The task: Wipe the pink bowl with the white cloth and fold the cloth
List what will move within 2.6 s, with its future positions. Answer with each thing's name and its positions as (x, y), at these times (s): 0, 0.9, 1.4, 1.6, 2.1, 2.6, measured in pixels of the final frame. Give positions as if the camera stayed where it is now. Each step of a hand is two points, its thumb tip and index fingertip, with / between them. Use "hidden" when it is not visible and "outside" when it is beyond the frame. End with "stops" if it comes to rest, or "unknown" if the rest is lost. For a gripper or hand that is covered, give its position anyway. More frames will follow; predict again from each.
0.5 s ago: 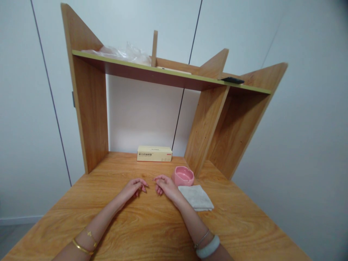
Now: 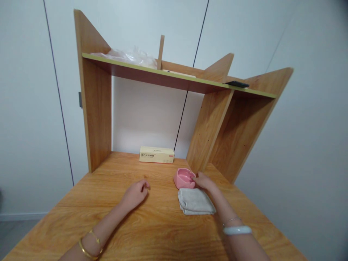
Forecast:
pink bowl: (185, 178) (128, 170) stops
white cloth: (196, 202) (196, 202) (196, 202) (182, 199) (131, 182) (113, 192)
left hand: (145, 190)/(149, 190) (159, 215)/(157, 215) (157, 220)/(159, 221) (162, 227)/(162, 226) (167, 240)/(176, 233) (162, 220)/(167, 215)
right hand: (193, 178)/(194, 179) (136, 168)/(135, 167) (157, 180)/(158, 178) (185, 210)/(180, 196) (137, 189)/(133, 182) (115, 186)/(122, 183)

